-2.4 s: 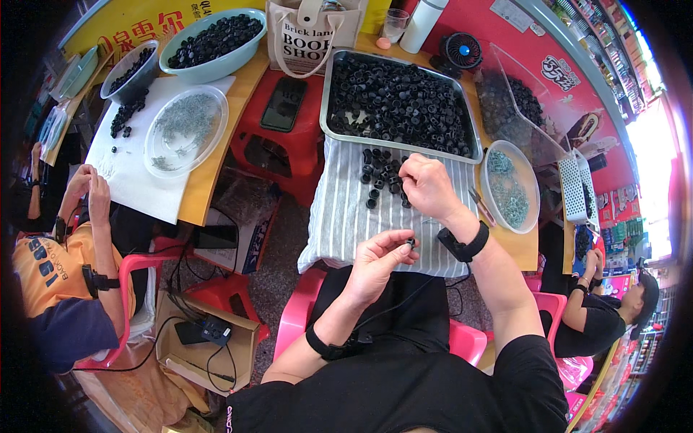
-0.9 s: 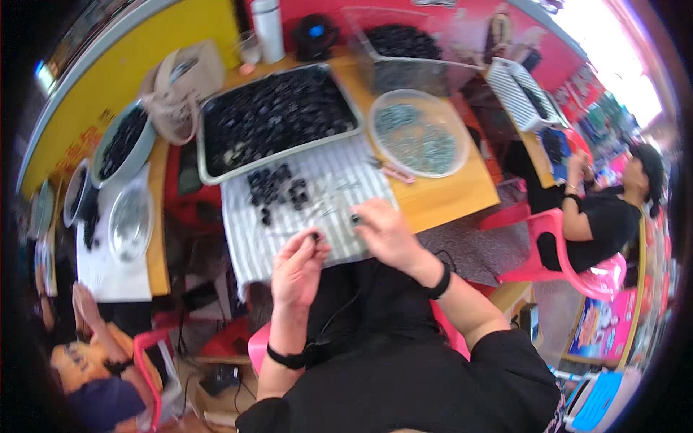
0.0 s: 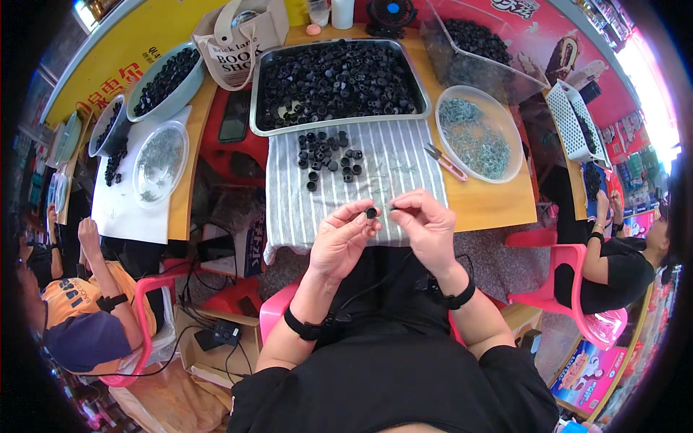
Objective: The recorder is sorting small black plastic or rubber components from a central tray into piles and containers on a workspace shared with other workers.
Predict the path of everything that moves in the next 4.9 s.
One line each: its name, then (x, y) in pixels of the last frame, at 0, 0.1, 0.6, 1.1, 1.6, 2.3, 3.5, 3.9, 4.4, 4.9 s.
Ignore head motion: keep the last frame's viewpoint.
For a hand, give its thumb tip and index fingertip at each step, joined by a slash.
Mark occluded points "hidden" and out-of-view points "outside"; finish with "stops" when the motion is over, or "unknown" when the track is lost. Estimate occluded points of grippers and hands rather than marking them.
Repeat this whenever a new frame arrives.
left hand: (360, 216)/(368, 201) (360, 217)/(367, 202) (363, 220)/(369, 203) (362, 220)/(369, 205) (363, 221)/(370, 207) (364, 223)/(370, 207) (365, 223)/(373, 208) (366, 222)/(373, 207) (366, 223)/(374, 211) (364, 224)/(375, 214)
right hand: (392, 217)/(394, 207) (386, 220)/(387, 211) (382, 222)/(380, 214) (381, 223)/(381, 214) (382, 222)/(382, 214) (381, 224)/(384, 217) (382, 227)/(383, 222) (383, 227)/(384, 221) (382, 232)/(379, 224) (376, 230)/(378, 227)

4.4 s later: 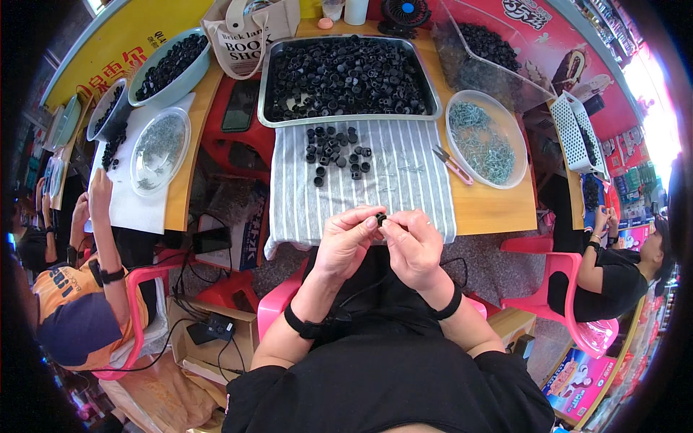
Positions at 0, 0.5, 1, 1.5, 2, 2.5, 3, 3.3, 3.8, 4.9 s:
black plastic cap: (366, 153) (366, 153) (366, 153) (366, 153) (366, 153) (366, 153) (374, 195) (381, 220) (370, 214) hidden
left hand: (372, 221)/(381, 210) (370, 223)/(381, 213) (376, 230)/(387, 214) (381, 227)/(387, 210) (370, 225)/(376, 199) (365, 215)/(373, 202) (362, 209)/(370, 195) (370, 218)/(379, 202) (362, 220)/(366, 202) unknown
right hand: (388, 231)/(387, 223) (382, 229)/(386, 226) (383, 227)/(386, 220) (386, 223)/(386, 210) (444, 171)/(449, 160) (395, 157)/(391, 145) (384, 198)/(376, 189) (386, 224)/(382, 213) (369, 152)/(364, 148) (395, 190)/(397, 188)

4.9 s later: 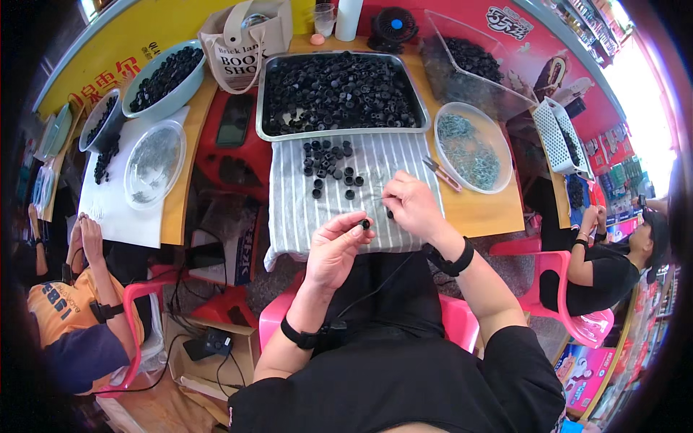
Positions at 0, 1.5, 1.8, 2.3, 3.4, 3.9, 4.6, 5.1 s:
small black plastic insert: (390, 214) hidden hidden hidden hidden hidden hidden (375, 227)
right hand: (388, 200)/(389, 198) (392, 218)/(390, 215) (389, 214)/(390, 212) unknown

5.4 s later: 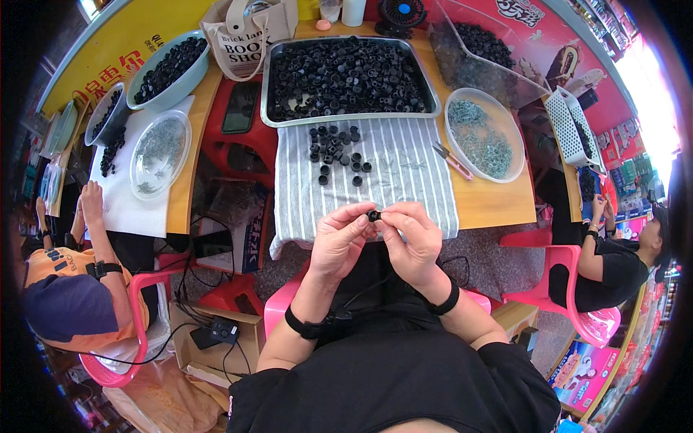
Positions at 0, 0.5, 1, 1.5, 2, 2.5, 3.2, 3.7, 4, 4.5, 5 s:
black plastic cap: (366, 167) (366, 167) (366, 167) (366, 167) (366, 167) (366, 167) (366, 167) (366, 167) (367, 167) (369, 216) (365, 214)
left hand: (363, 219)/(369, 204) (363, 220)/(369, 205) (358, 218)/(370, 206) (362, 220)/(373, 211) (362, 220)/(375, 214) (376, 233)/(382, 212) (378, 235)/(379, 203) (371, 222)/(379, 209) (371, 221)/(380, 209) (363, 220)/(372, 208) (362, 220)/(367, 206)
right hand: (383, 222)/(385, 216) (382, 224)/(383, 218) (381, 226)/(382, 218) (383, 230)/(383, 222) (377, 229)/(379, 223) (375, 227)/(382, 218) (384, 228)/(379, 216) (433, 115)/(434, 99) (371, 175)/(373, 162) (380, 226)/(378, 214) (392, 189)/(395, 183)

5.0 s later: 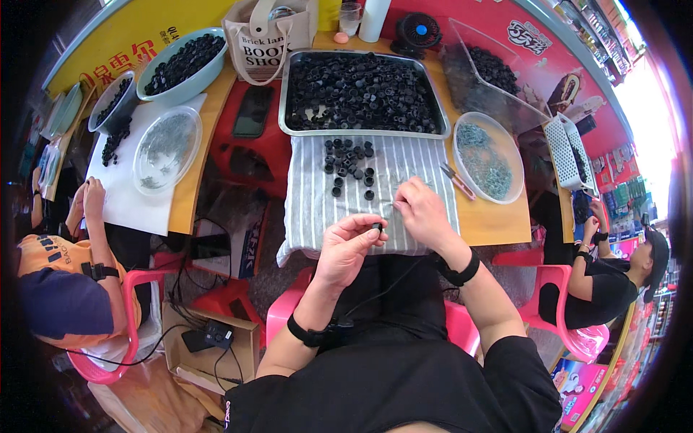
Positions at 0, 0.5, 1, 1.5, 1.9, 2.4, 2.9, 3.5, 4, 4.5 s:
small black plastic insert: hidden hidden hidden hidden hidden hidden hidden (409, 213) (407, 213) (394, 232)
right hand: (399, 204)/(402, 199) (370, 164)/(347, 147) (396, 179)/(388, 172) (371, 149)/(369, 147) (370, 152)/(369, 150) (370, 151)/(369, 149) (368, 159)/(363, 153) (415, 217)/(411, 208) (411, 218)/(414, 210) (395, 239)/(400, 230)

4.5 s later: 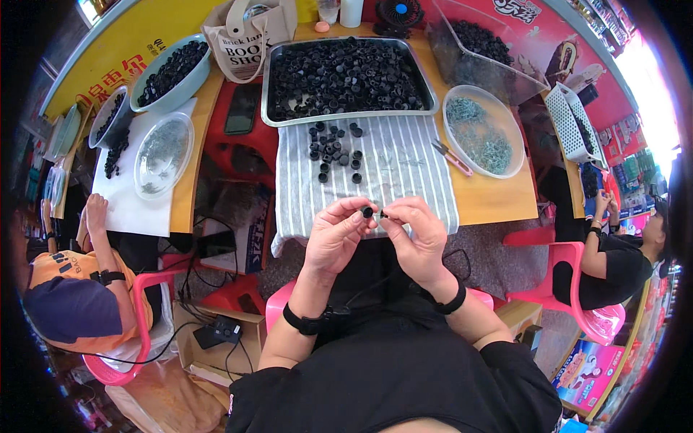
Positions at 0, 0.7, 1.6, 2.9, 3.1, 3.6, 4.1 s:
left hand: (357, 216)/(363, 200) (356, 215)/(362, 202) (358, 220)/(363, 205) (364, 223)/(365, 202) (365, 219)/(362, 193) (367, 224)/(372, 197) (321, 174)/(315, 158)
right hand: (386, 221)/(389, 212) (378, 222)/(382, 215) (374, 227)/(376, 220) (370, 216)/(375, 212) (371, 213)/(374, 204) (479, 76)/(483, 69) outside

